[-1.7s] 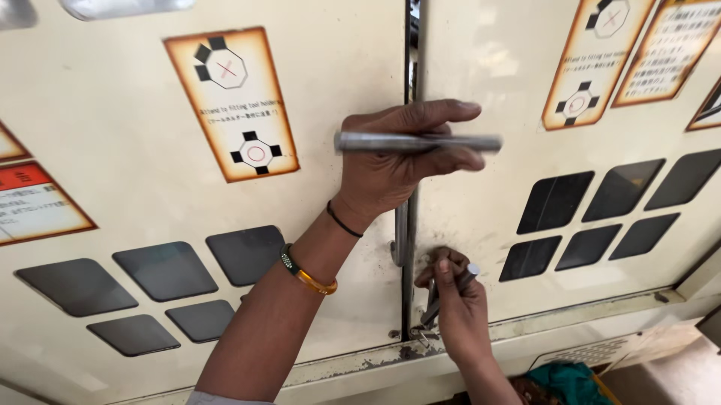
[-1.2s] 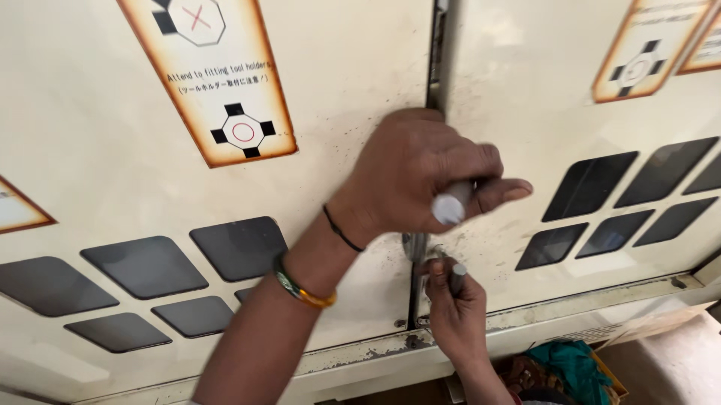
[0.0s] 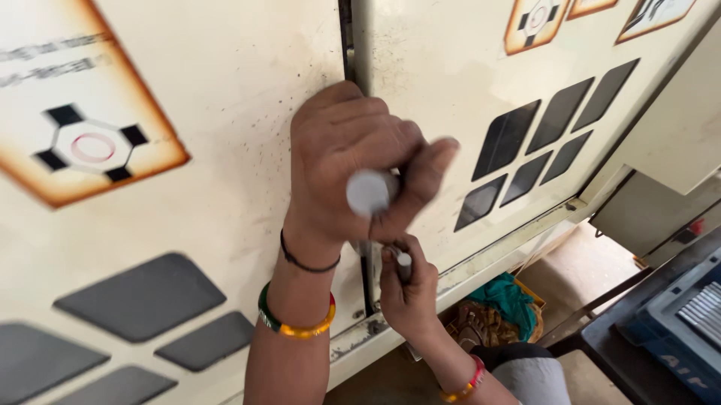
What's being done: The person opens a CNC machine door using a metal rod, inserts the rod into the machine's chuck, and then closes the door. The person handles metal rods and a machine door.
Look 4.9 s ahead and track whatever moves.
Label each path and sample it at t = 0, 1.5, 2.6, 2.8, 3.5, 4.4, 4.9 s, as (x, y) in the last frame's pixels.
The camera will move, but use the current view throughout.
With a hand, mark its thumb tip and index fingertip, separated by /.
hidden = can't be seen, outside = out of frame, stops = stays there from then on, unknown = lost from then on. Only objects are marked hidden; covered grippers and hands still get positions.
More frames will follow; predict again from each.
steel rod: (377, 188) (377, 141) (365, 145) (366, 145) (368, 145) (365, 173) (383, 172)
left hand: (446, 136)/(404, 167) (444, 109)/(387, 168) (438, 110)/(387, 164) (437, 110)/(387, 166) (437, 110)/(387, 166) (434, 128)/(383, 175) (447, 130)/(396, 170)
right hand: (388, 254)/(386, 241) (380, 255)/(380, 239) (362, 268)/(380, 238) stops

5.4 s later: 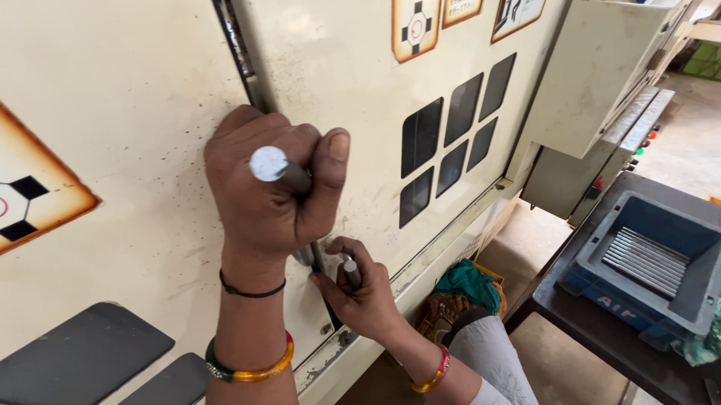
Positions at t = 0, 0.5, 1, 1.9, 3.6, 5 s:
steel rod: (291, 175) (278, 177) (272, 181) (294, 162) hidden hidden
steel rod: (354, 275) (351, 276) (349, 277) (355, 273) (365, 245) (368, 244)
left hand: (341, 128)/(306, 183) (335, 127)/(307, 176) (331, 127)/(307, 183) (341, 119)/(313, 168) unknown
right hand: (317, 277)/(328, 249) (316, 277)/(328, 251) (315, 280)/(327, 252) (326, 268)/(355, 280) (331, 245)/(358, 259) (330, 244)/(361, 258)

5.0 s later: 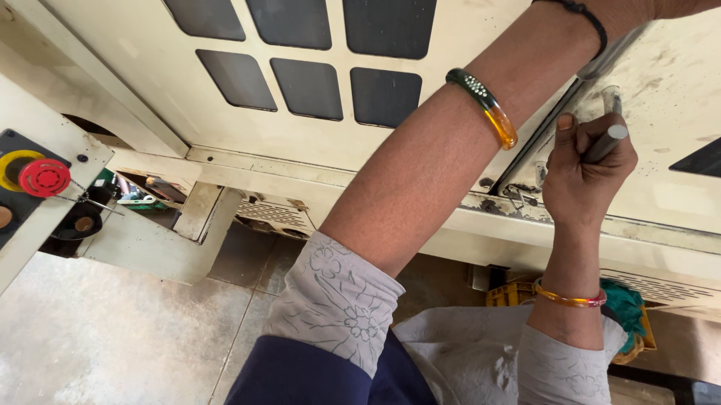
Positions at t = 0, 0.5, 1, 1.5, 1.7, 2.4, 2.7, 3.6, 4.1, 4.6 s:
steel rod: (603, 146) (604, 148) (601, 149) (595, 149) (597, 149) (598, 151) (597, 152) (591, 157) (585, 163) (579, 174)
right hand: (565, 115)/(579, 153) (566, 119)/(579, 153) (566, 119)/(579, 151) (561, 120)/(574, 149) (561, 121)/(574, 148) (562, 123)/(574, 147) (564, 123)/(574, 149) (559, 127)/(576, 134) (553, 138)/(584, 125) (538, 149)/(554, 172)

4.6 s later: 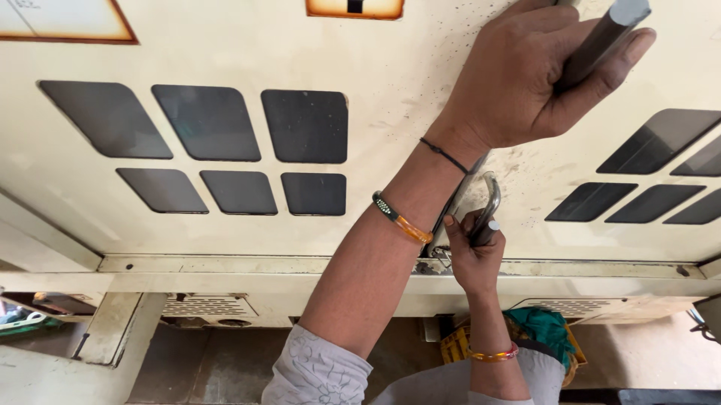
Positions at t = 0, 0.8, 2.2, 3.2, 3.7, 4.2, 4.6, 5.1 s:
left hand: (647, 45)/(594, 67) (649, 49)/(586, 78) (648, 46)/(557, 86) stops

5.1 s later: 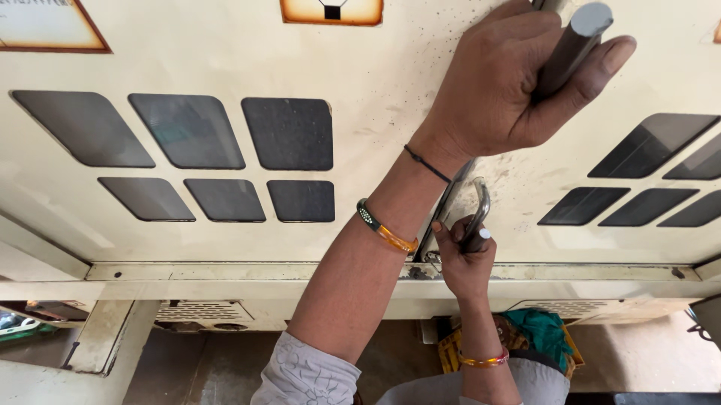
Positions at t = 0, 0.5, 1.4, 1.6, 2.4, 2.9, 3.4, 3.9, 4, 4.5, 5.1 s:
steel rod: (563, 58) (554, 60) (560, 58) (557, 59) (554, 57) (557, 56) (553, 56) stops
left hand: (637, 55)/(540, 94) (633, 51)/(550, 92) (628, 55)/(544, 95) (629, 54)/(545, 94) (634, 53)/(547, 92) (639, 51)/(551, 92) (632, 53)/(548, 93) (632, 52)/(551, 93) (632, 52)/(550, 94) (630, 50)/(557, 87) (635, 49)/(557, 89)

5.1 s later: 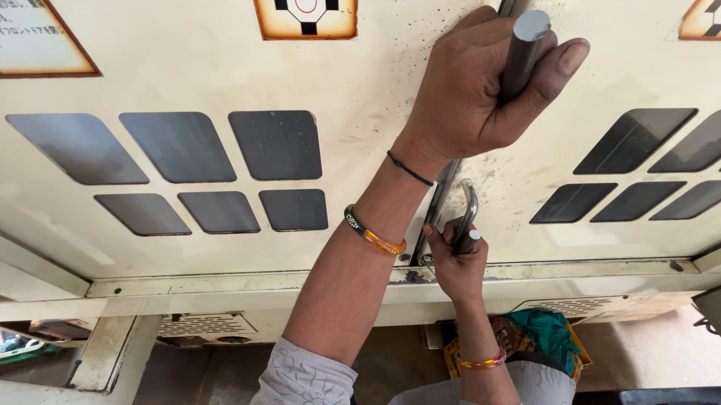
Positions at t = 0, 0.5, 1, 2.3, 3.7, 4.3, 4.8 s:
left hand: (592, 56)/(528, 95) (591, 55)/(524, 93) (584, 52)/(519, 90) (575, 55)/(509, 97) (577, 57)/(522, 95) (582, 54)/(525, 92) (574, 58)/(518, 94)
right hand: (430, 227)/(448, 243) (429, 227)/(447, 243) (430, 227)/(447, 243) (444, 224)/(446, 237) (490, 232)/(453, 242) (431, 226)/(450, 247) (430, 225)/(450, 248)

